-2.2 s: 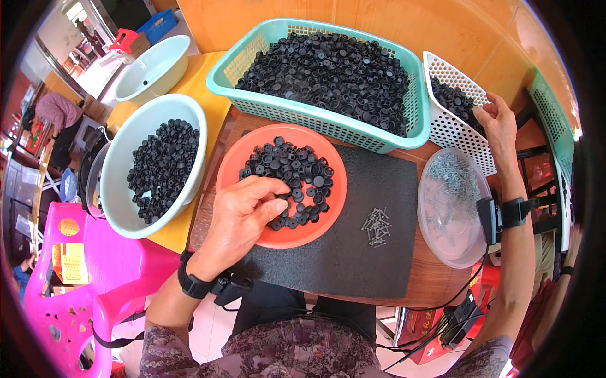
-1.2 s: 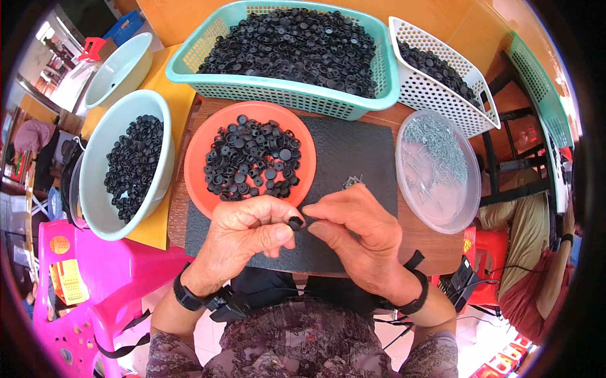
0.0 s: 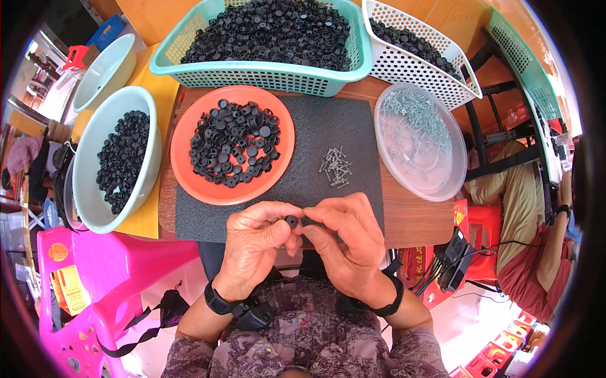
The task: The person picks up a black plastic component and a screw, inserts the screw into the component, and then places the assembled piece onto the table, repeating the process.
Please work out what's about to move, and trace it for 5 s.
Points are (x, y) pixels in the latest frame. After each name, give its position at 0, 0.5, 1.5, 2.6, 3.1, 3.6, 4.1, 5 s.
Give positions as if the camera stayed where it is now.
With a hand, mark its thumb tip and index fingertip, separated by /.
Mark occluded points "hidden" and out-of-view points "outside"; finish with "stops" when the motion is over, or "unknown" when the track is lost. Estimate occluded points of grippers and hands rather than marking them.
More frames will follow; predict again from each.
black plastic cap with hole: (292, 222) (294, 223) (296, 217) (294, 214) (295, 216) (298, 221) (300, 223) (276, 225)
small metal screw: hidden hidden hidden hidden (324, 210) (306, 223) (298, 224) (284, 226)
left hand: (286, 228)/(294, 209) (293, 231)/(292, 214) (294, 222)/(295, 210) (291, 219)/(294, 205) (291, 222)/(295, 206) (296, 229)/(298, 211) (300, 230)/(300, 214) (272, 228)/(277, 216)
right hand: (311, 229)/(311, 212) (307, 229)/(309, 219) (349, 189)/(343, 178) (347, 194)/(342, 184) (336, 215)/(340, 210) (315, 226)/(317, 219) (309, 224)/(314, 217) (265, 159)/(258, 151)

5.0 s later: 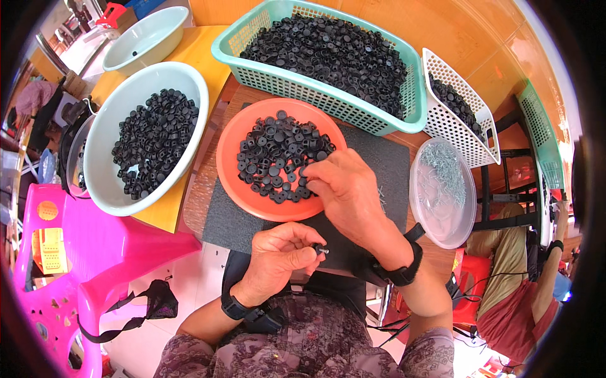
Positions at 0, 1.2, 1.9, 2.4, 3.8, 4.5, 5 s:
black plastic cap with hole: (317, 249) (316, 247) (314, 244) (322, 236) (332, 240) (332, 245) (334, 248)
small metal screw: (325, 250) (323, 249) (321, 245) (330, 235) hidden hidden hidden
round black plastic cap: hidden hidden hidden (340, 230) (340, 238) (337, 242) (338, 245)
left hand: (315, 251)/(319, 240) (311, 249)/(316, 237) (310, 247)/(314, 237) (318, 239)/(321, 225) (334, 247)/(329, 233) (336, 253)/(332, 234) (340, 261)/(336, 235)
right hand: (315, 182)/(313, 174) (320, 181)/(322, 173) (324, 193)/(320, 173) (343, 242)/(343, 218) (348, 241)/(344, 224) (343, 247)/(345, 232) (342, 251)/(345, 238)

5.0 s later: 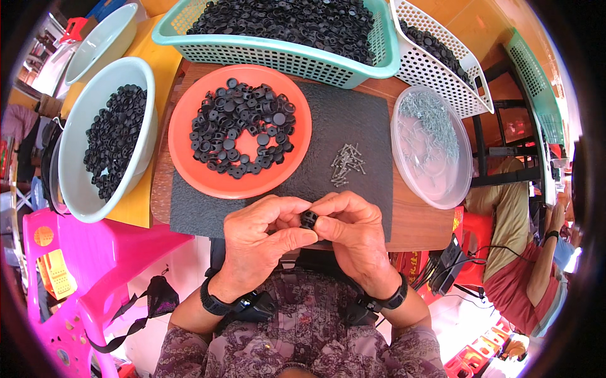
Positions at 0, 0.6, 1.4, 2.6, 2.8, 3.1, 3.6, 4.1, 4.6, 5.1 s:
left hand: (314, 236)/(306, 206) (317, 241)/(310, 212) (323, 237)/(309, 209) (227, 170)/(221, 155) (245, 163)/(251, 147) (253, 163)/(261, 149) (266, 167)/(266, 154) (253, 165)/(255, 157) (265, 166)/(266, 156) (265, 172)/(268, 167)
right hand: (316, 224)/(317, 208) (314, 228)/(317, 216) (318, 228)/(318, 213) (458, 42)/(460, 43) (444, 56)/(452, 46) (407, 122)/(408, 109) (329, 173)/(331, 159) (320, 184)/(317, 175) (307, 187)/(308, 176) (308, 187)/(307, 178)

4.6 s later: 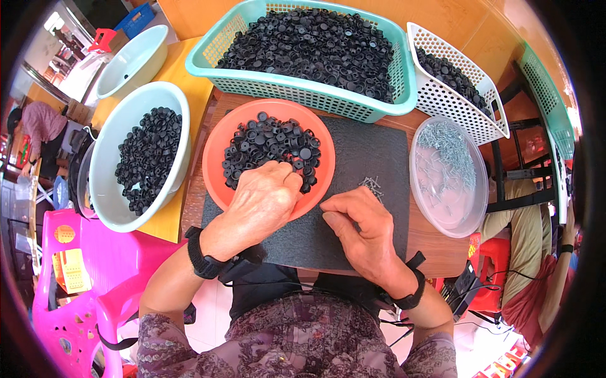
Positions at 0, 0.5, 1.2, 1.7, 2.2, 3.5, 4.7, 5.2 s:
black plastic cap with hole: hidden hidden (298, 201) (298, 201) (303, 218) (323, 243) (330, 240) hidden
left hand: (291, 196)/(292, 186) (291, 201)/(294, 197) (291, 206)/(303, 174) (295, 210)/(296, 173) (307, 229)/(305, 205) (318, 246)/(323, 235) (327, 242)/(328, 229) (345, 236)/(348, 223)
right hand: (329, 217)/(330, 207) (330, 217)/(329, 209) (305, 201)/(303, 194) (303, 201)/(307, 192) (311, 219)/(313, 212) (366, 226)/(369, 219) (369, 221)/(372, 215) (365, 227)/(366, 216)

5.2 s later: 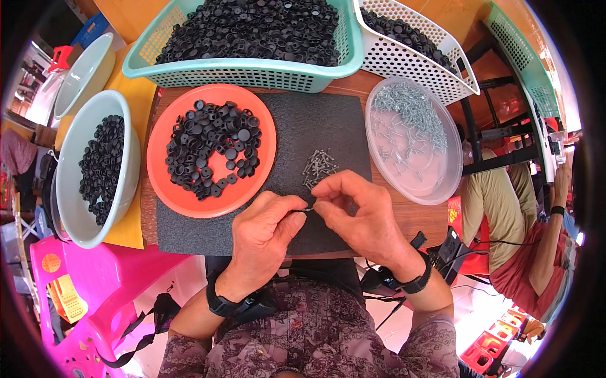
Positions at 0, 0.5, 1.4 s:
small metal screw: (306, 210) (322, 198) hidden
left hand: (301, 218)/(302, 203) (297, 199)/(292, 191) (276, 214)/(281, 203)
right hand: (321, 206)/(319, 193) (332, 200)/(334, 187) (307, 219)/(301, 213)

